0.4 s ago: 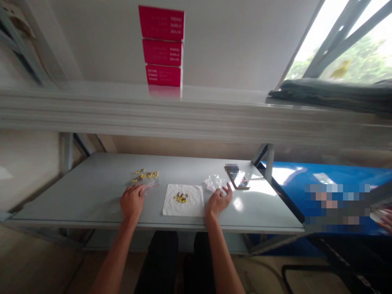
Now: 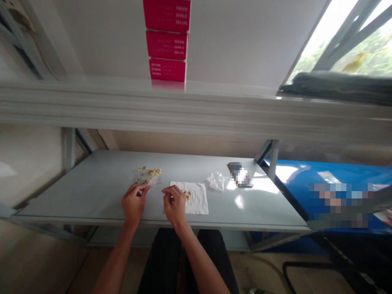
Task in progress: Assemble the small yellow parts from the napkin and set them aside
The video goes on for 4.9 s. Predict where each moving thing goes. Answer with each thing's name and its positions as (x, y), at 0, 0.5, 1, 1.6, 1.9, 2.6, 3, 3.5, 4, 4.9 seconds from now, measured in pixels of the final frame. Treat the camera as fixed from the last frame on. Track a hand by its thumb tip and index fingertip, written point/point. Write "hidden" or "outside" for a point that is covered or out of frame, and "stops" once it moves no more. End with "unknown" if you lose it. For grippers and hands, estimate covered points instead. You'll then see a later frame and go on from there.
small clear zip bag: (149, 183) (150, 185) (153, 190) (154, 192) (155, 193) (169, 186) (176, 187) (177, 187) (181, 189) (183, 190)
left hand: (150, 187)/(148, 190) (151, 191)/(151, 190) (154, 193)/(156, 194) (156, 193)/(155, 197) (151, 194)/(150, 197) (157, 183)/(161, 177) (169, 185)/(165, 175) (170, 181)/(166, 174) (175, 184)/(174, 182) (178, 185)/(175, 180)
right hand: (169, 195)/(162, 193) (155, 194)/(153, 194) (157, 191)/(154, 193) (158, 193)/(153, 191) (163, 193)/(159, 191) (173, 182)/(171, 181) (187, 182)/(186, 178) (189, 183)/(186, 185) (190, 184)/(187, 187) (192, 184)/(189, 186)

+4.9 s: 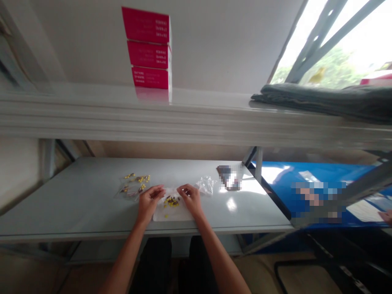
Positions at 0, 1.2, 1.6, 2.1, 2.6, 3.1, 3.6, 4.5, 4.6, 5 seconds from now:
small clear zip bag: (171, 196) (200, 184) hidden hidden hidden hidden hidden hidden hidden hidden
small clear zip bag: hidden hidden (139, 187) (146, 193) (153, 198) (152, 197) (157, 195) (162, 193) (163, 193) (166, 193)
left hand: (165, 191)/(163, 186) (156, 194)/(159, 192) (140, 191)/(142, 188) (146, 195)/(148, 193) (154, 204)/(154, 208) (150, 202)/(150, 204) (149, 191)/(152, 185) (156, 188)/(154, 185) stops
right hand: (179, 189)/(177, 192) (204, 184)/(203, 182) (203, 189)/(205, 179) (158, 195)/(157, 200) (157, 202)/(155, 209) (154, 203)/(156, 196) (163, 189)/(162, 191) (168, 200)/(167, 200) (170, 197)/(169, 199) (178, 189)/(176, 192)

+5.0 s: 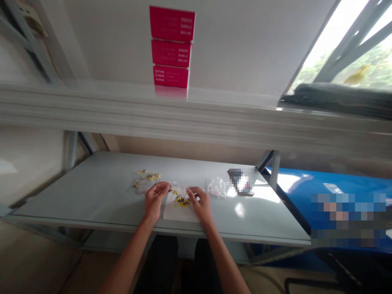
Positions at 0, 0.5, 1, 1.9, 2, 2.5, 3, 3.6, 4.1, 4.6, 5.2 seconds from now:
small clear zip bag: (177, 192) (179, 190) (180, 192) (181, 194) (182, 194) (181, 192) (203, 186) (212, 184) hidden hidden hidden
small clear zip bag: hidden hidden hidden hidden hidden hidden hidden hidden (149, 186) (157, 191) (155, 196)
left hand: (169, 187)/(167, 184) (172, 188)/(172, 184) (176, 191)/(175, 189) (178, 194)/(176, 195) (178, 194)/(176, 194) (177, 193)/(174, 190) (175, 192)/(175, 189) (151, 192)/(156, 185) (154, 192)/(155, 191) (158, 200)/(161, 197) (158, 201)/(155, 210)
right hand: (189, 190)/(186, 193) (190, 190)/(188, 192) (188, 193)/(187, 194) (189, 192)/(188, 195) (188, 193)/(188, 196) (189, 193)/(187, 194) (204, 186)/(203, 187) (214, 187)/(213, 189) (178, 194)/(178, 197) (162, 196)/(159, 200) (161, 197)/(159, 205)

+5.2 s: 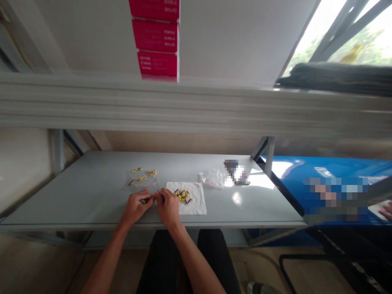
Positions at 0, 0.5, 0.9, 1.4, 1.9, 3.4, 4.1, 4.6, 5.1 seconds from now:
small clear zip bag: (153, 192) (155, 195) (156, 191) (159, 191) (177, 188) (206, 178) hidden hidden hidden
small clear zip bag: hidden hidden hidden hidden hidden hidden (143, 183) (148, 194) (152, 189)
left hand: (156, 197)/(154, 206) (150, 194)/(152, 197) (149, 186)/(151, 180) (154, 186)/(152, 180) (171, 181)/(167, 176) (164, 185)/(166, 183) (147, 188)/(149, 184) (148, 191)/(152, 188) (152, 194)/(154, 190)
right hand: (158, 193)/(157, 201) (162, 195)/(161, 193) (165, 189)/(163, 191) (169, 195)/(168, 193) (187, 188)/(188, 188) (208, 177)/(207, 180) (181, 185)/(181, 195) (158, 190)/(158, 194) (157, 192)/(154, 197)

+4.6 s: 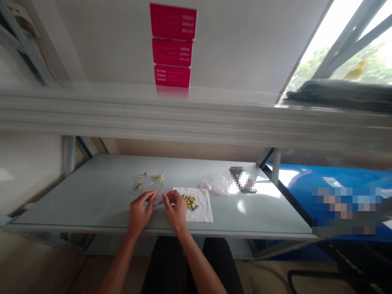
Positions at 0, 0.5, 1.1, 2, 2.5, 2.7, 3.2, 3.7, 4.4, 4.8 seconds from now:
small clear zip bag: (156, 199) (160, 194) (159, 201) (158, 198) (170, 186) (182, 188) (182, 191) (184, 193) (213, 184) hidden
left hand: (156, 196)/(159, 193) (160, 200)/(161, 196) (158, 200)/(159, 201) (157, 199)/(158, 201) (165, 188)/(163, 180) (175, 189)/(172, 183) (177, 186)/(175, 179) (176, 189)/(176, 187) (150, 192)/(152, 187) (149, 193)/(150, 188)
right hand: (165, 195)/(165, 200) (164, 198)/(162, 202) (165, 203)/(163, 208) (164, 203)/(158, 197) (185, 187)/(179, 188) (194, 188)/(194, 184) (193, 193)/(191, 195) (194, 191)/(193, 193) (216, 186)/(213, 196) (181, 197)/(181, 206)

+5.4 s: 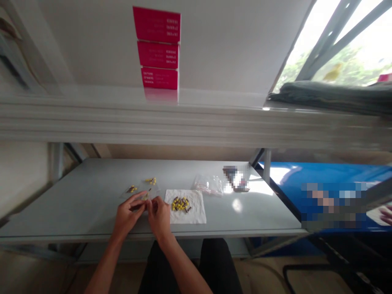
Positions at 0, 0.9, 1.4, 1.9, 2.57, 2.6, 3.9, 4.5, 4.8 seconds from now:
small clear zip bag: (146, 196) (151, 199) (142, 196) (161, 190) (176, 194) (176, 194) hidden hidden hidden
small clear zip bag: hidden hidden hidden hidden hidden hidden (148, 194) (157, 202) (155, 201)
left hand: (149, 201)/(147, 192) (149, 201)/(147, 195) (135, 195)/(138, 186) (160, 189)/(160, 184) (164, 187)/(161, 179) (164, 187)/(161, 180) (150, 194)/(149, 191) (157, 201)/(157, 200) (155, 202)/(157, 205)
right hand: (150, 201)/(148, 206) (156, 206)/(151, 203) (156, 202)/(147, 192) (181, 191)/(180, 182) (186, 190)/(183, 192) (186, 190)/(184, 192) (150, 204)/(146, 205) (159, 196)/(158, 201) (160, 198)/(157, 205)

